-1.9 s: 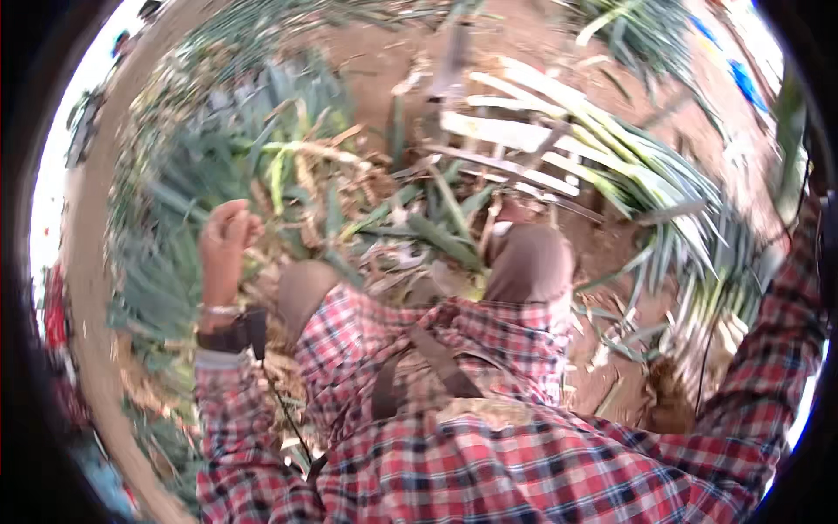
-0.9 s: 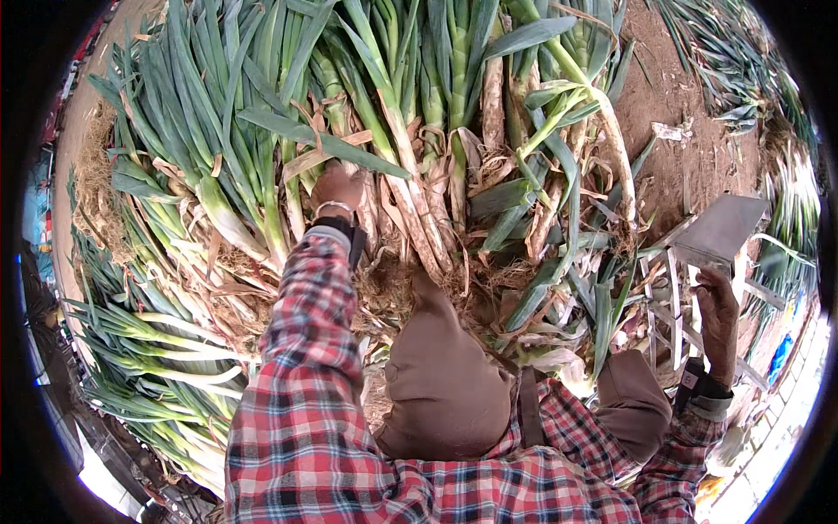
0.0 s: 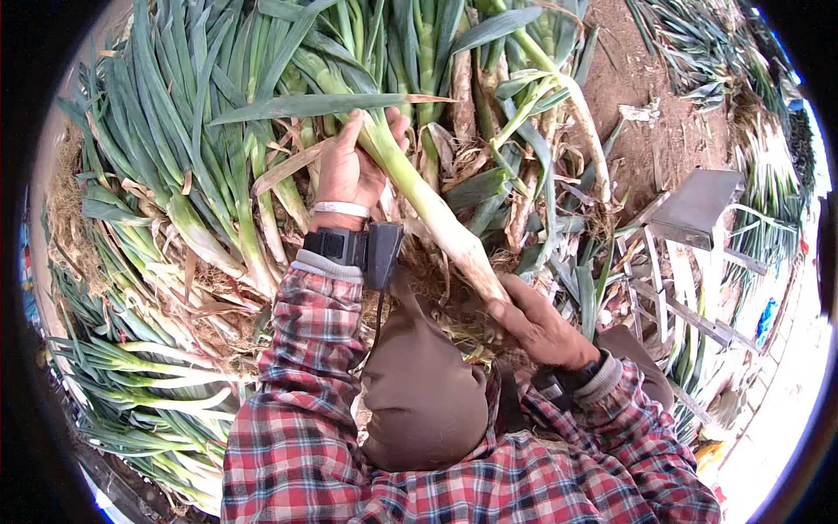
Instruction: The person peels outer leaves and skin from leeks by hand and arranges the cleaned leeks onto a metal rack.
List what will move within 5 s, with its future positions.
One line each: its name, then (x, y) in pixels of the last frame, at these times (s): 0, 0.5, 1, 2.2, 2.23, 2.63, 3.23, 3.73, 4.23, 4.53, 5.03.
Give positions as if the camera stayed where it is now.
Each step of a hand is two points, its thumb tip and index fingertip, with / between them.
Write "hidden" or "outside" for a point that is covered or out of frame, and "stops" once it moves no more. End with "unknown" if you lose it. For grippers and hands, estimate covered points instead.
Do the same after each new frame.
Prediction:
thick leek with roots: (412, 186) (561, 325) (653, 372) (347, 146) (326, 138) hidden hidden hidden hidden hidden hidden
unpeeled leek with brown skin: hidden hidden hidden hidden hidden (388, 114) (388, 114) (383, 166) (383, 160) (371, 158) (376, 153)
large leek with green leaves: hidden hidden hidden (413, 111) (413, 111) (413, 111) (413, 111) (413, 111) (413, 111) (413, 111) (414, 154)
left hand: (364, 120)/(388, 115) (650, 404)/(662, 305) unknown
right hand: (493, 305)/(485, 287) (585, 457)/(589, 407) (612, 490)/(576, 482) (511, 317)/(510, 303) (506, 316)/(505, 300) (463, 270)/(462, 255) (456, 272)/(456, 263) (448, 260)/(450, 250) (395, 264)/(401, 250) (420, 210)/(432, 194) (436, 187)/(420, 185)

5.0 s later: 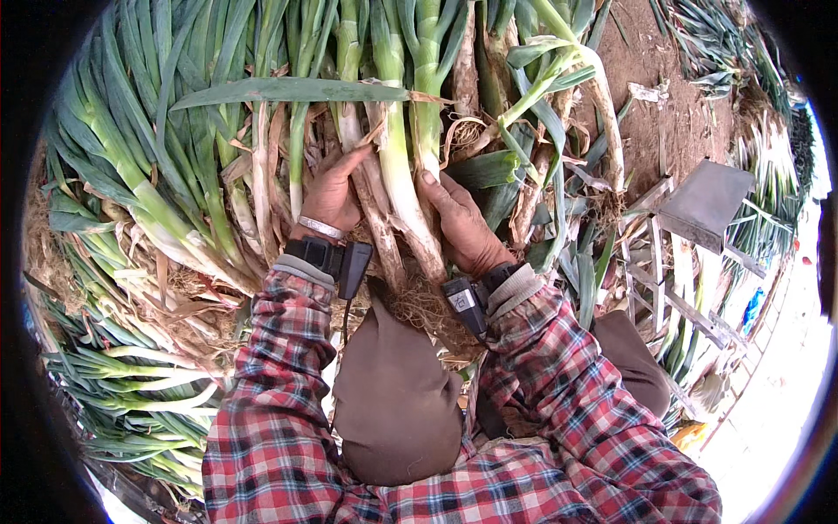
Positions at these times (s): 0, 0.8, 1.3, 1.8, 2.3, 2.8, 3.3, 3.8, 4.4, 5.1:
large leek with green leaves: (395, 157) outside outside outside outside outside outside (646, 512) outside outside
outer leek leaf: hidden outside (744, 428) (581, 388) hidden hidden hidden hidden hidden hidden
pale strip of leek skin: hidden hidden hidden hidden hidden hidden (654, 517) (647, 495) hidden hidden
left hand: (360, 145)/(374, 134) (546, 222)/(540, 135) (687, 520)/(723, 475) unknown
right hand: (424, 174)/(404, 169) (523, 369)/(551, 308) (673, 471)/(672, 447) (597, 400)/(607, 363) outside/(654, 514) (639, 521)/(660, 506) (645, 522)/(657, 501) (649, 498)/(649, 486) (601, 495)/(635, 481) outside

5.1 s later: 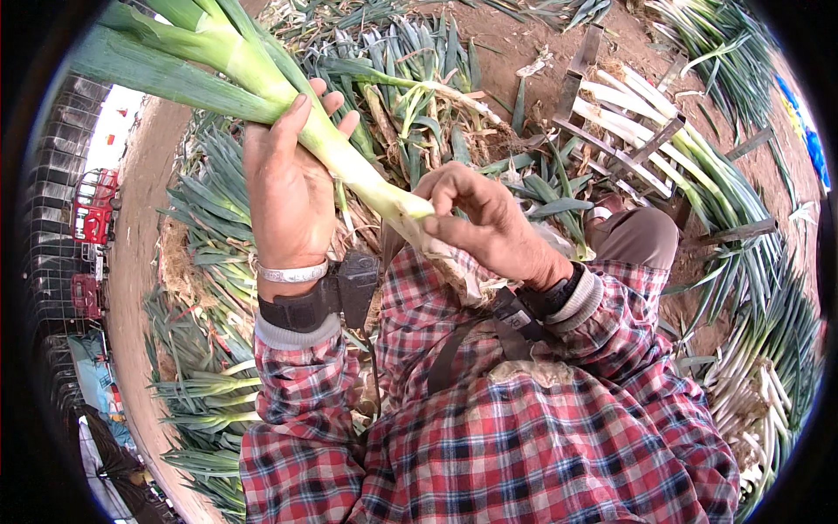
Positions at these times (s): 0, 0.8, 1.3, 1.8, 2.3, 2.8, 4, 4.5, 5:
large leek with green leaves: (334, 151) (235, 177) (267, 149) (268, 174) (285, 200) (289, 219) (326, 144) (259, 89) (257, 31)
long strip of leek skin: (419, 216) (517, 235) (538, 232) (538, 232) (538, 232) (538, 232) hidden hidden hidden
thin white leek peel: hidden hidden hidden hidden hidden (425, 208) hidden (538, 194) (679, 221)
left hand: (292, 101)/(292, 78) (118, 144)/(146, 125) (196, 132)/(233, 103) (191, 164)/(226, 134) (218, 166)/(207, 167) (198, 188)/(214, 184) (205, 78)/(221, 60) (140, 11)/(151, 4) outside
right hand: (425, 220)/(439, 212) (558, 270)/(548, 246) (368, 220)/(369, 193) (383, 232)/(383, 206) (418, 245)/(419, 225) (435, 213)/(434, 218) (488, 247)/(501, 232) (585, 197)/(588, 191) (691, 308)/(690, 309)

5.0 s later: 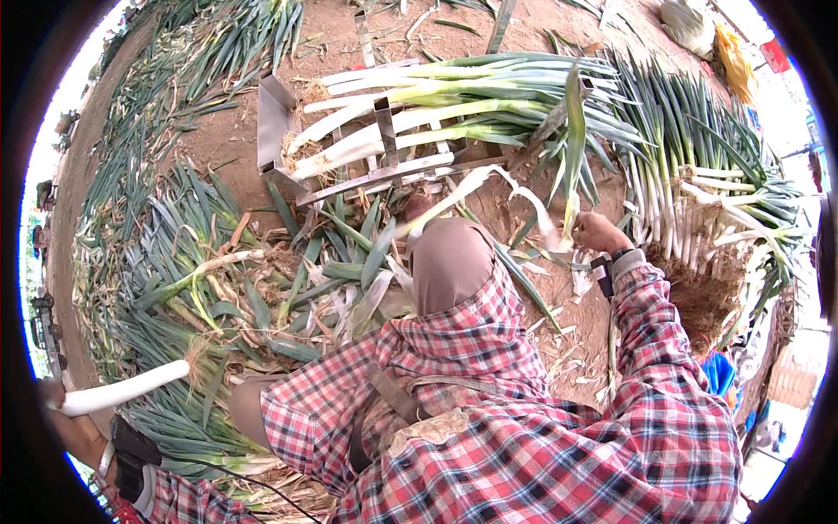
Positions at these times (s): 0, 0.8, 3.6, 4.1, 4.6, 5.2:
large leek with green leaves: (92, 400) (165, 270) (398, 51) (474, 96) (407, 81) (437, 128)
peeled white leek: (426, 136) (414, 114) hidden (342, 124) stops
thin white leek peel: (491, 177) (433, 224) stops
right hand: (570, 233)/(572, 230) (467, 121)/(466, 109) outside (533, 77)/(520, 85) (457, 65)/(453, 36) (481, 119)/(475, 100)

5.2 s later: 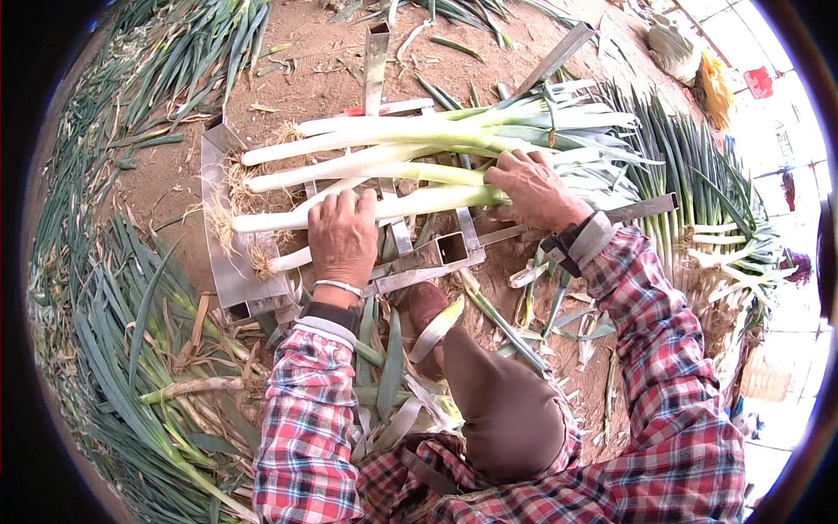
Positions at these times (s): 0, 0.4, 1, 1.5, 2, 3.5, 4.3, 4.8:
large leek with green leaves: (426, 200) (406, 198) (392, 193) stops
peeled white leek: (412, 131) (396, 134) (145, 71) (407, 227) (417, 201) (400, 217) (413, 232) (411, 233)
peeled white leek: (295, 259) (295, 259) hidden hidden (422, 241) (398, 251) (407, 249) (410, 247)
left hand: (364, 219)/(366, 189) (375, 218)/(366, 190) (382, 272)/(370, 236) (383, 311)/(369, 281) (346, 268)/(343, 249) (345, 270)/(340, 254) (343, 274)/(334, 244) (340, 274)/(332, 245)
right hand: (499, 209)/(493, 183) (467, 152)/(463, 126) (609, 2)/outside (507, 212)/(482, 191) (498, 233)/(495, 214) (476, 206)/(462, 197) (492, 226)/(492, 205) (488, 182)/(491, 159)

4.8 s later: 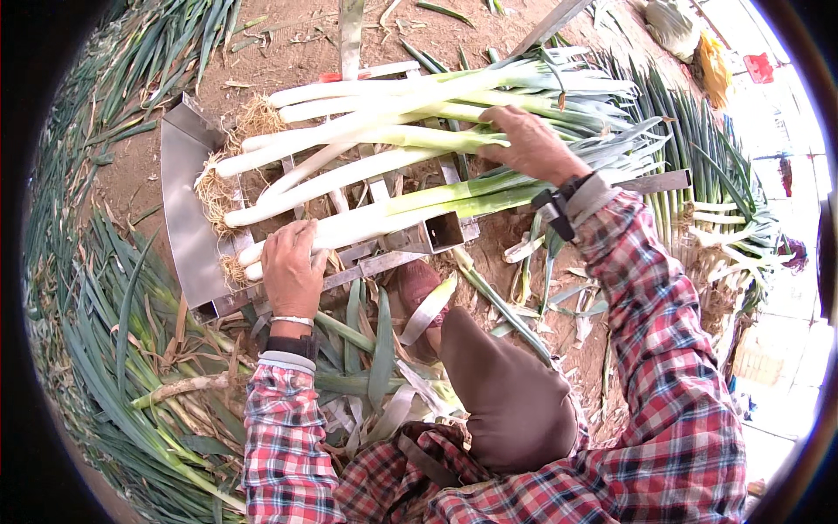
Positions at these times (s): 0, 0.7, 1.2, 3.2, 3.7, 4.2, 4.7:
peeled white leek: (399, 207) (407, 203) (414, 203) (389, 207) (389, 207) (385, 206) (366, 214)
peeled white leek: (399, 221) (405, 219) (412, 219) (396, 219) (382, 224) (390, 223) (374, 228)
long peeled leek: (373, 118) (373, 118) (414, 31) (135, 82) (425, 178) (385, 185) (370, 192)
peeled white leek: (412, 136) (420, 140) (425, 53) (357, 94) stops
right hand: (485, 149)/(487, 124) (489, 161)/(490, 131) (543, 67)/(531, 52) outside (519, 152)/(517, 126) (464, 172)/(449, 158) (448, 181)/(430, 165)

